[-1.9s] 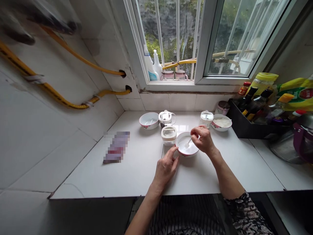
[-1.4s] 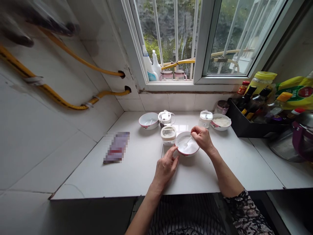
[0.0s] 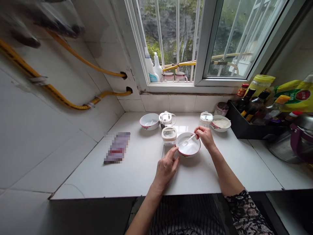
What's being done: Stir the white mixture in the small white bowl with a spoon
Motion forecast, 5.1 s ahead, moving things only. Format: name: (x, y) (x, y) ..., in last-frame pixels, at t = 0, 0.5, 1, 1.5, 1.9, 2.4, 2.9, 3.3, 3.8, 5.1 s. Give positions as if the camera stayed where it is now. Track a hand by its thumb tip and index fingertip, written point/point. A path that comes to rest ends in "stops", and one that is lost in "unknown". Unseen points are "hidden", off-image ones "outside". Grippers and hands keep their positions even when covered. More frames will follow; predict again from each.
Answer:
small white plastic spoon: (190, 139) (190, 141) (188, 135) (175, 134) (191, 138) (188, 143) (187, 142) (190, 141) (188, 135) (189, 138)
right hand: (197, 132)/(195, 134) (194, 135)/(192, 137) (196, 131)/(193, 130) (183, 134)/(177, 135) (197, 133)/(196, 137) (192, 137)/(190, 140) (192, 137)/(190, 141) (195, 135)/(192, 137) (197, 130)/(195, 130) (194, 134)/(191, 136)

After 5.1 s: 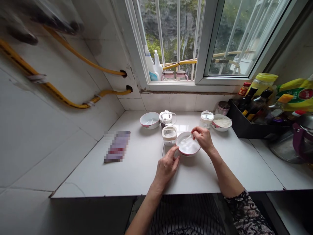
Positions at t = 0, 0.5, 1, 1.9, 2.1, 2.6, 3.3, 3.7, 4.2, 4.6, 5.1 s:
small white plastic spoon: (189, 137) (189, 137) (185, 132) (187, 138) (185, 138) (188, 137) (190, 139) (188, 136) (175, 133) (189, 135) (189, 138)
right hand: (194, 133)/(191, 135) (196, 132)/(192, 134) (193, 128)/(190, 128) (192, 134)/(189, 137) (191, 135)/(188, 137) (196, 132)/(192, 132) (195, 134)/(191, 135) (197, 131)/(194, 132) (182, 133)/(177, 135) (194, 131)/(191, 133) (194, 134)/(191, 136)

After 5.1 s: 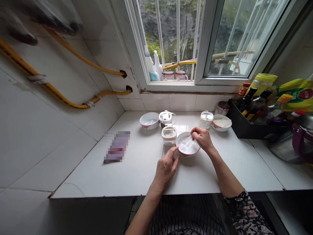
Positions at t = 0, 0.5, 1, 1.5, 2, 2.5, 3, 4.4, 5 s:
small white plastic spoon: (189, 138) (189, 138) (184, 129) (180, 129) (185, 139) (187, 138) (184, 132) (189, 139) (186, 130)
right hand: (194, 134)/(190, 136) (196, 132)/(193, 133) (192, 127)/(190, 126) (188, 129)/(184, 129) (190, 136)/(187, 138) (195, 132)/(191, 133) (193, 129)/(191, 129) (196, 132)/(193, 134) (193, 128)/(191, 127)

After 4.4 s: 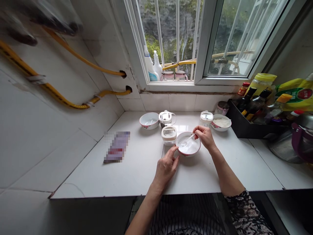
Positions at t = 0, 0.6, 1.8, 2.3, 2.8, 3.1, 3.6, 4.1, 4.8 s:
small white plastic spoon: (189, 139) (186, 130) (182, 132) (181, 129) (191, 136) (187, 141) (188, 137) (178, 131) (185, 139)
right hand: (196, 132)/(193, 134) (193, 128)/(192, 127) (190, 129)/(190, 129) (190, 128)/(188, 127) (197, 131)/(195, 133) (191, 136)/(189, 138) (196, 132)/(193, 132) (184, 131)/(181, 132) (191, 136)/(188, 138)

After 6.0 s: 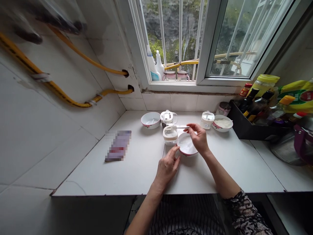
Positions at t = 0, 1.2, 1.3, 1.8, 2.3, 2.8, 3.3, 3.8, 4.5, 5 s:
small white plastic spoon: (180, 127) (190, 138) (190, 138) (188, 131) (180, 129) (188, 145) (191, 139) (189, 134) (187, 130) (189, 143)
right hand: (188, 128)/(186, 127) (197, 133)/(194, 134) (198, 132)/(195, 133) (195, 129)/(193, 128) (188, 130)/(184, 130) (192, 137)/(191, 140) (199, 132)/(196, 133) (197, 130)/(196, 130) (196, 127)/(192, 128) (192, 137)/(190, 140)

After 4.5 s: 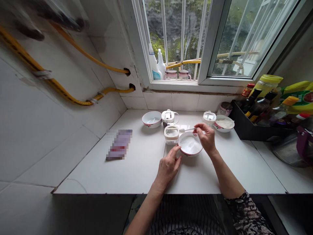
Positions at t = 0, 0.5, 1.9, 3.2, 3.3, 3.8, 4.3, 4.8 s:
small white plastic spoon: (188, 130) (190, 143) (191, 137) (189, 141) (189, 141) (192, 140) (190, 134) (178, 129)
right hand: (197, 127)/(194, 128) (193, 137)/(192, 140) (199, 132)/(196, 133) (193, 136)/(191, 140) (193, 137)/(191, 140) (197, 135)/(194, 137) (198, 130)/(197, 130) (189, 131)/(184, 131)

